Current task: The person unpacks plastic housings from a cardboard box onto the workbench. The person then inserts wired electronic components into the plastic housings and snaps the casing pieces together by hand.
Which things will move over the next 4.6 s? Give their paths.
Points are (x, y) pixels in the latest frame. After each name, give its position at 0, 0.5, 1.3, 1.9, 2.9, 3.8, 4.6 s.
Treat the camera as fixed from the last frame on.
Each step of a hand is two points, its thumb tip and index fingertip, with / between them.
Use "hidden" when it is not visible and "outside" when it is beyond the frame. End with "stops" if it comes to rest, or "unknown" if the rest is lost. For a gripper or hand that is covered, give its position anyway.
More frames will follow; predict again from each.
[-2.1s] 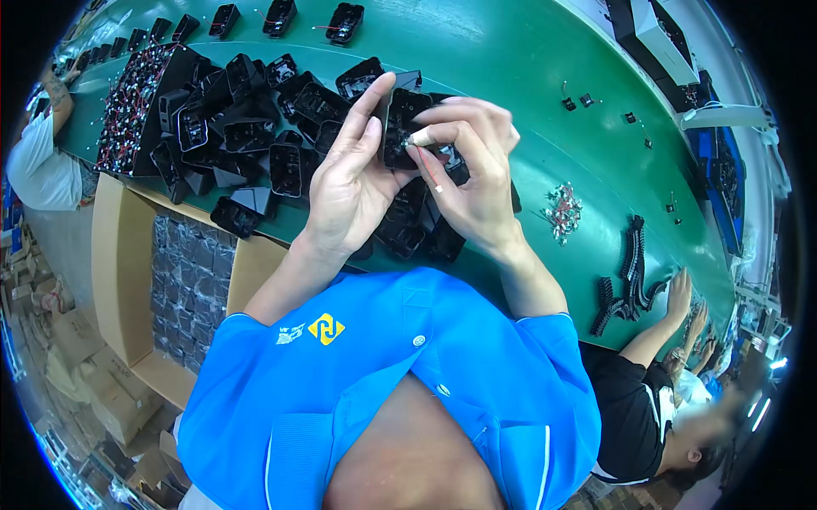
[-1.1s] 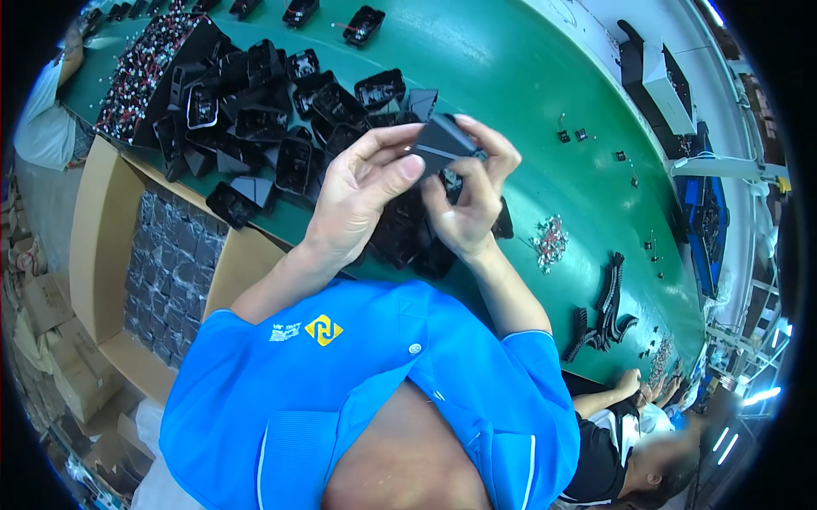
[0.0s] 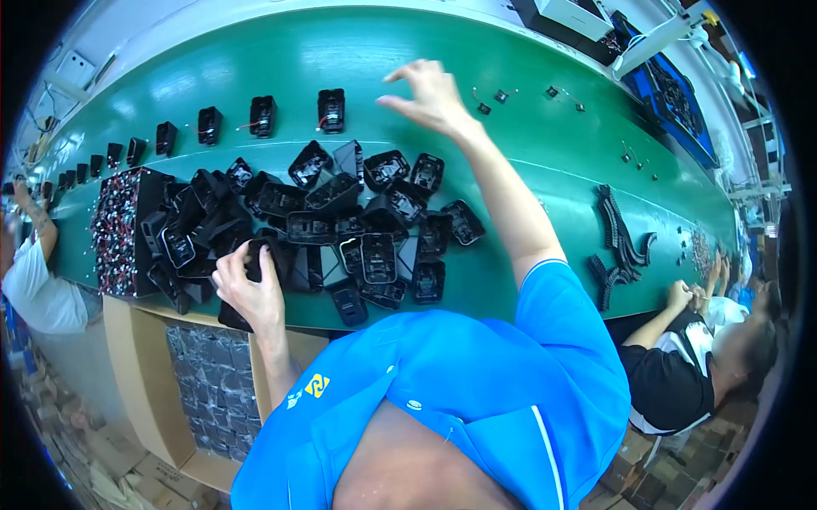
black plastic housing: (262, 259) (239, 263) (242, 249) (309, 231) (333, 229) (370, 108) (339, 112)
small wired electronic component: (484, 108) (475, 110) (463, 121) (334, 234) (385, 244) hidden hidden
small wired electronic component: (500, 96) (500, 96) (500, 96) (500, 96) (500, 96) (500, 96) (466, 92)
left hand: (266, 252)/(252, 245) (250, 244)/(245, 215) (263, 242)/(278, 196) (306, 212)/(311, 168) (363, 231)/(349, 187) (277, 249)/(259, 233) (246, 193)/(227, 177)
right hand: (385, 99)/(395, 83) (480, 107)/(486, 109) (470, 119)/(472, 117) (359, 226)/(345, 225) (372, 230)/(371, 214) (381, 122)/(384, 107) (466, 96)/(464, 84)

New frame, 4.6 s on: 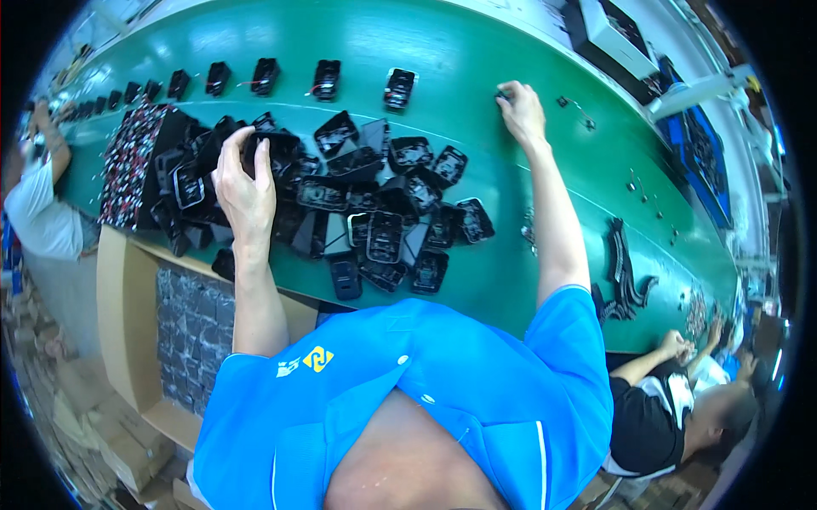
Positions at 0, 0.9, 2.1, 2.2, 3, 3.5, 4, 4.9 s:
black plastic housing: (258, 150) (252, 170) (348, 158) (357, 149) (378, 122) (454, 102) (425, 96) (425, 96)
small wired electronic component: (502, 96) (492, 103) (359, 175) hidden hidden hidden hidden hidden
small wired electronic component: (563, 101) (563, 101) (563, 101) (563, 101) (563, 101) (563, 101) (563, 101) (532, 99)
left hand: (266, 147)/(251, 129) (273, 164)/(291, 140) (347, 162)/(342, 116) (365, 170)/(345, 118) (336, 150)/(333, 119) (309, 134)/(307, 113) (327, 130)/(326, 108) (310, 125)/(336, 109)
right hand: (501, 101)/(500, 90) (499, 111)/(502, 107) (373, 182)/(368, 168) (377, 179)/(371, 164) (385, 165)/(390, 134) (446, 120)/(456, 111) (475, 85)/(493, 69) (528, 98)/(528, 97)

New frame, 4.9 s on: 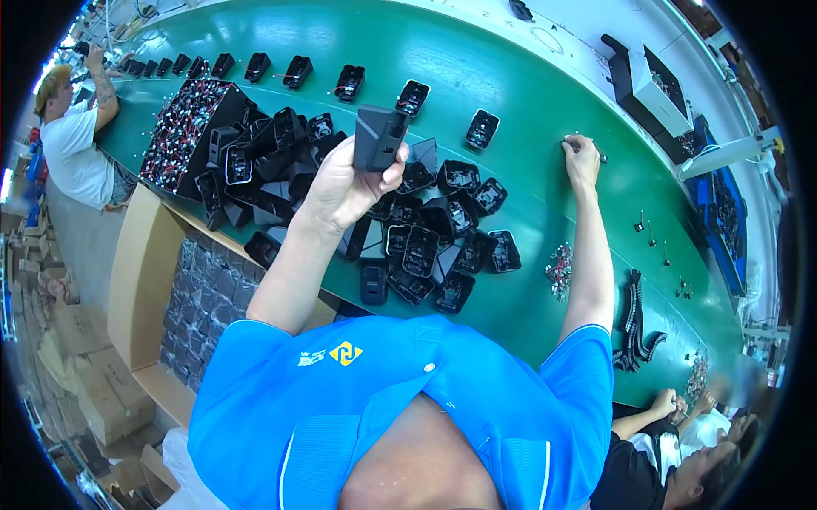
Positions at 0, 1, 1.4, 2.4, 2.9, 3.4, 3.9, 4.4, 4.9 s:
black plastic housing: (379, 138) (434, 163) (443, 159) (504, 138) (542, 158) (521, 148) stops
black plastic housing: hidden hidden hidden (427, 159) (426, 161) (424, 148) (400, 157) (433, 169) (444, 165)
small wired electronic component: (571, 143) (436, 173) (453, 180) hidden hidden hidden hidden hidden hidden
small wired electronic component: (603, 158) (603, 158) (603, 158) (603, 158) (603, 158) (587, 142) (585, 134) (445, 181) (452, 189)
left hand: (370, 132)/(396, 122) (401, 151)/(426, 122) (431, 176)/(422, 128) (429, 169)/(427, 138) (427, 152)/(417, 131) (426, 140)/(414, 126) (385, 132)/(421, 116) (409, 144)/(437, 125) (438, 162)/(440, 130)
right hand: (568, 142)/(567, 141) (437, 185)/(434, 179) (438, 187)/(440, 177) (480, 165)/(494, 146) (519, 173)/(531, 159) (582, 141)/(585, 141) (584, 133)/(585, 134) (439, 188)/(438, 177) (443, 190)/(446, 181)

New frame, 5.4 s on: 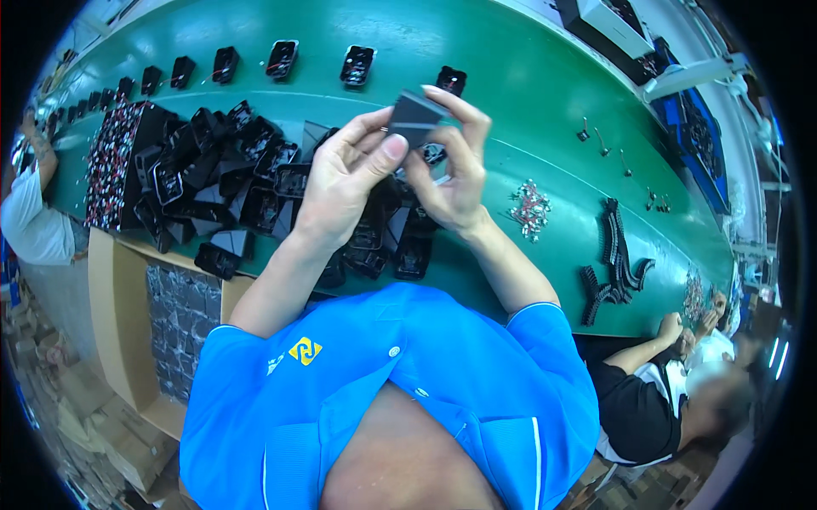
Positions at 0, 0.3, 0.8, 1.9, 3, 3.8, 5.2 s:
black plastic housing: (416, 121) (491, 93) (534, 119) (498, 101) stops
black plastic housing: hidden hidden (400, 123) (362, 128) (434, 137) (553, 119) hidden
black plastic housing: hidden hidden hidden hidden hidden (338, 145) (382, 113)
small wired electronic component: (582, 134) (582, 134) (582, 134) (570, 132) (443, 182) hidden hidden
small wired electronic component: (604, 152) (604, 152) (604, 152) (604, 152) (604, 152) hidden (544, 115)
left hand: (397, 147)/(396, 109) (423, 118)/(415, 87) (397, 118)/(400, 102) (351, 115)/(396, 97) (421, 168)/(407, 109) (335, 143)/(330, 107) (366, 105)/(395, 94)
right hand: (393, 161)/(402, 140) (464, 120)/(477, 100) (508, 124)/(518, 110) (567, 131)/(570, 130) (420, 157)/(422, 145) (538, 138)/(549, 124) (548, 123)/(549, 110)

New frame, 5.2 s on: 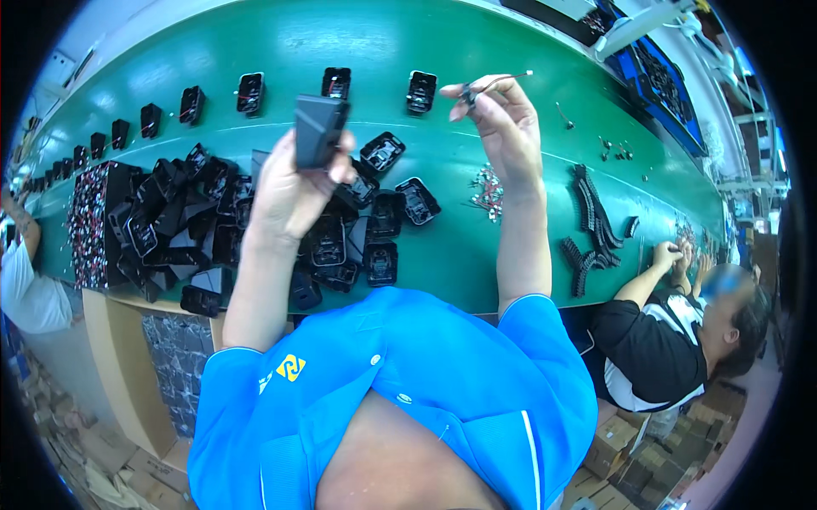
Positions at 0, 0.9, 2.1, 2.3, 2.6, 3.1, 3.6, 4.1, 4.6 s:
black plastic housing: (319, 130) (298, 136) (329, 134) (331, 132) (335, 131) (375, 148) (479, 94) (528, 122) (505, 117)
black plastic housing: hidden (264, 167) (264, 167) (264, 167) (264, 167) (264, 167) (262, 168) (260, 169) (268, 135)
small wired electronic component: (468, 94) (300, 192) (336, 146) (339, 144) (343, 153) hidden hidden hidden hidden
small wired electronic component: (569, 125) (569, 125) (569, 125) (569, 125) (569, 125) (569, 125) (569, 125) (555, 119) (548, 117)
left hand: (303, 126)/(328, 110) (294, 137)/(322, 122) (299, 136)/(306, 98) (304, 136)/(316, 102) (325, 140)/(319, 109) (371, 185)/(347, 125) (314, 166)/(296, 124) (270, 172)/(261, 144) (265, 138)/(254, 104)
right hand: (481, 101)/(478, 88) (325, 199)/(312, 192) (338, 155)/(339, 146) (342, 154)/(342, 144) (346, 155)/(344, 144) (360, 170)/(362, 153) (462, 121)/(475, 109) (520, 131)/(531, 118) (545, 117)/(548, 114)

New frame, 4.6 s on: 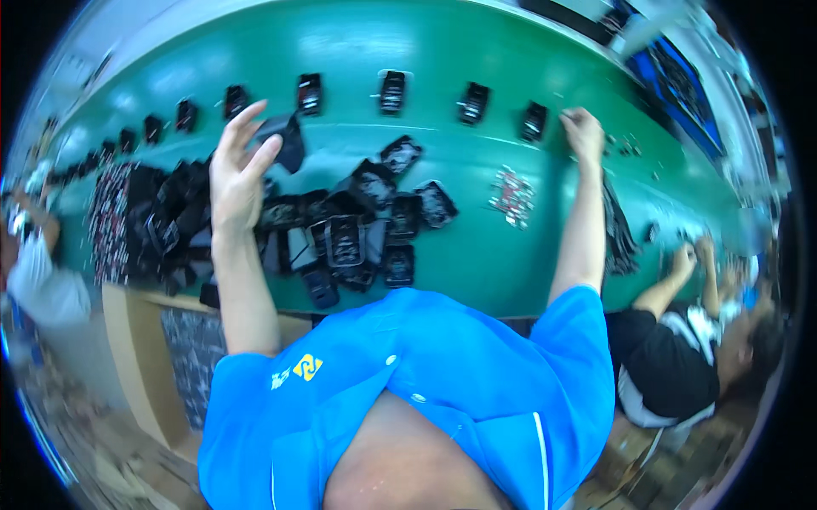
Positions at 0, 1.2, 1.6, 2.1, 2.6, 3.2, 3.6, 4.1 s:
black plastic housing: (281, 140) (346, 155) (348, 146) (380, 142) (392, 145) (571, 130) (563, 125) (563, 125)
black plastic housing: (400, 156) hidden hidden hidden hidden (399, 154) (403, 156) (397, 119)
small wired electronic component: (566, 117) (346, 173) (346, 169) hidden hidden hidden hidden hidden
small wired electronic component: hidden hidden hidden hidden hidden hidden (594, 134) (566, 129)
left hand: (277, 143)/(266, 110) (310, 150)/(334, 114) (316, 153)/(327, 118) (367, 176)/(342, 121) (373, 169)/(371, 140) (397, 157)/(396, 135) (404, 154)/(416, 134) (393, 124)/(408, 104)
right hand: (563, 117)/(567, 114) (362, 180)/(354, 171) (360, 171)/(350, 166) (370, 161)/(367, 149) (392, 177)/(402, 157) (567, 146)/(576, 134) (590, 142)/(599, 142) (566, 131)/(568, 124)

